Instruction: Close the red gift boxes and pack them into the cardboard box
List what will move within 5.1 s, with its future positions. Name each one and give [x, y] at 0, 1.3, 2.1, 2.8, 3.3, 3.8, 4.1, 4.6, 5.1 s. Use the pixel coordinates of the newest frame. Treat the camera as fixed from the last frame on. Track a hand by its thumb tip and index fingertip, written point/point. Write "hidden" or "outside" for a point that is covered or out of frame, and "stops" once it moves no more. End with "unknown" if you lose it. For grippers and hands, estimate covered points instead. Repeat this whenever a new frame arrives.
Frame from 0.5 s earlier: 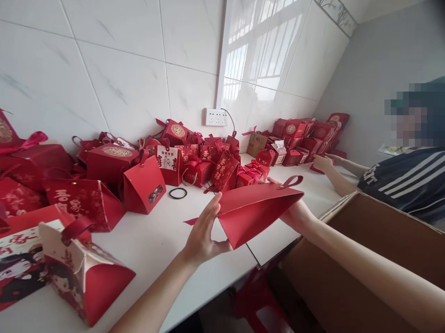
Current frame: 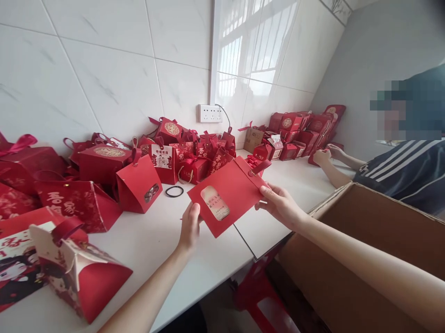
red gift box with window and ribbon loop: [227, 195] [231, 198] [234, 201] [234, 199] [229, 198] [229, 205] [229, 200] [232, 202] [225, 203]
left hand: [199, 201]/[208, 198] [216, 221]/[205, 194] [202, 200]/[208, 204] [208, 199]/[208, 205] [210, 209]/[214, 198] [214, 213]/[207, 190] [210, 212]/[206, 192] [207, 198]/[210, 199] [190, 198]/[202, 193]
right hand: [261, 186]/[257, 190] [263, 187]/[256, 187] [258, 185]/[259, 196] [260, 185]/[259, 189] [258, 195]/[253, 190] [260, 197]/[254, 192] [259, 195]/[255, 192] [255, 189]/[254, 199] [251, 199]/[247, 200]

